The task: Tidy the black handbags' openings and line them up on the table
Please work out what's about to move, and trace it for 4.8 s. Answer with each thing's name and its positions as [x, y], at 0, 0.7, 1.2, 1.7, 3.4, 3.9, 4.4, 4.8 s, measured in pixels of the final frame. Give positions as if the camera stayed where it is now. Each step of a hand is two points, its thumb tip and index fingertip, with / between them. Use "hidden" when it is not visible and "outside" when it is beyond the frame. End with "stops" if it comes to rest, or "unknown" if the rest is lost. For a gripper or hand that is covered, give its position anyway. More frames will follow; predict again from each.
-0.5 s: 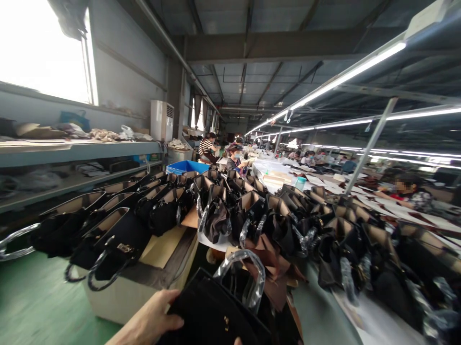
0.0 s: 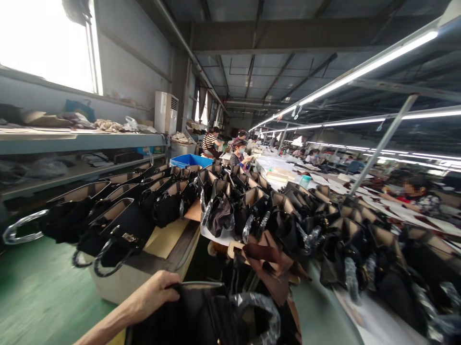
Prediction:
black handbag with plastic-wrapped handles: [194, 318] outside outside outside outside outside outside outside
left hand: [176, 297]/[173, 301] [174, 315]/[171, 321] [168, 316]/[166, 324] [168, 316]/[172, 315] [185, 317]/[193, 312] [191, 333]/[194, 336] [207, 339]/[204, 329] [214, 338]/[209, 335]

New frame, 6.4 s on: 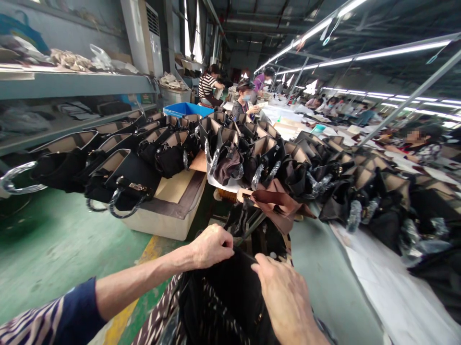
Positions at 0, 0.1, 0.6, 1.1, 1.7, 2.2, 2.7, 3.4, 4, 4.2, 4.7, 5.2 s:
black handbag with plastic-wrapped handles: [229, 299] [229, 299] [241, 286] [241, 283] [254, 298] [250, 295] [249, 293] [257, 294] [254, 295] [256, 296] [258, 297] [261, 299]
left hand: [229, 251]/[229, 257] [231, 253]/[230, 259] [229, 272]/[236, 235] [203, 258]/[233, 240] [238, 285]/[259, 260] [240, 268]/[235, 271] [241, 251]/[238, 257] [245, 247]/[240, 248] [242, 246]/[240, 248] [245, 250]/[244, 253] [250, 254]/[249, 250] [255, 254]/[261, 245]
right hand: [262, 266]/[257, 270] [258, 262]/[253, 268] [260, 256]/[262, 267] [271, 259]/[273, 271] [275, 263]/[274, 270] [276, 266]/[274, 270] [273, 272]/[271, 280] [279, 266]/[285, 283] [274, 267]/[280, 275] [273, 267]/[276, 272] [272, 264]/[273, 276] [270, 263]/[269, 269]

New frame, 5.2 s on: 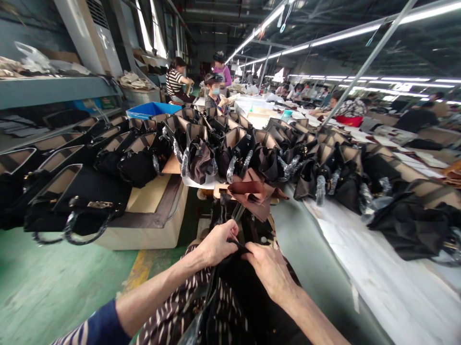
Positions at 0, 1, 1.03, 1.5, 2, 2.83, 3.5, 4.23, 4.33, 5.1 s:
black handbag with plastic-wrapped handles: [241, 292] [245, 274] [244, 271] [248, 254] [226, 239] [184, 252] [196, 286] [202, 295] [202, 295] [205, 297]
left hand: [232, 249]/[236, 238] [229, 295]/[224, 242] [225, 300]/[221, 244] unknown
right hand: [248, 253]/[248, 260] [248, 243]/[249, 250] [249, 244]/[249, 250] [265, 241]/[263, 244] [249, 214]/[249, 221] [231, 224]/[229, 224] [228, 260]/[228, 267] [223, 262]/[227, 273] [222, 260]/[226, 271] [223, 253]/[223, 264]

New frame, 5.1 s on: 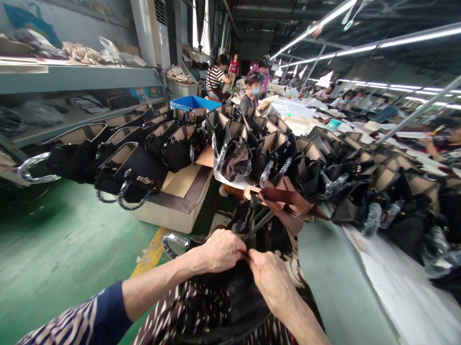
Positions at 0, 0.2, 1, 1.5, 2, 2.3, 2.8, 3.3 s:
black handbag with plastic-wrapped handles: [230, 292] [229, 290] [219, 279] [219, 279] [215, 278] [214, 277] [212, 271] [207, 278]
left hand: [240, 256]/[238, 261] [237, 254]/[238, 258] [210, 252]/[215, 245] [210, 244]/[214, 244] [209, 242]/[212, 246] [211, 240]/[209, 249] [193, 252]/[199, 241] [200, 243]/[201, 247]
right hand: [253, 256]/[250, 267] [250, 255]/[244, 257] [236, 245]/[231, 249] [225, 242]/[227, 253] [217, 241]/[220, 250] [219, 239]/[223, 249] [220, 238]/[221, 250] [207, 239]/[210, 252]

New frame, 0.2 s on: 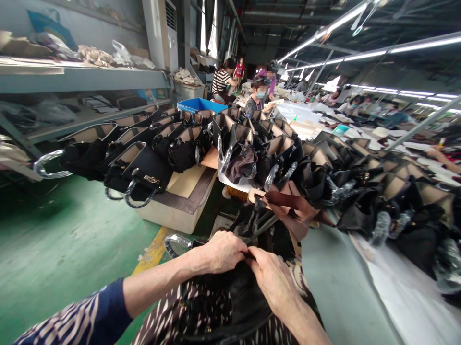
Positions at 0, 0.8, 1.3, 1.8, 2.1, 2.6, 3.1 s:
black handbag with plastic-wrapped handles: [232, 292] [222, 280] [222, 280] [218, 279] [217, 279] [215, 272] [210, 279]
left hand: [240, 257]/[241, 261] [213, 253]/[218, 246] [213, 245]/[217, 245] [213, 243]/[215, 247] [214, 241]/[212, 250] [196, 252]/[203, 241] [204, 244]/[204, 248]
right hand: [254, 258]/[247, 260] [239, 247]/[234, 251] [229, 244]/[230, 255] [220, 242]/[224, 252] [222, 241]/[227, 251] [223, 240]/[225, 252] [211, 240]/[214, 253]

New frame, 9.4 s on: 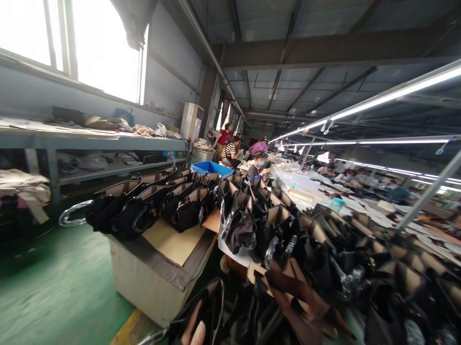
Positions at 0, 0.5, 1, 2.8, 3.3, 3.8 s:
black handbag with gold logo: [196, 316] [195, 332] outside outside outside outside
right hand: [278, 311]/[261, 278] [268, 313]/[257, 279] outside unknown

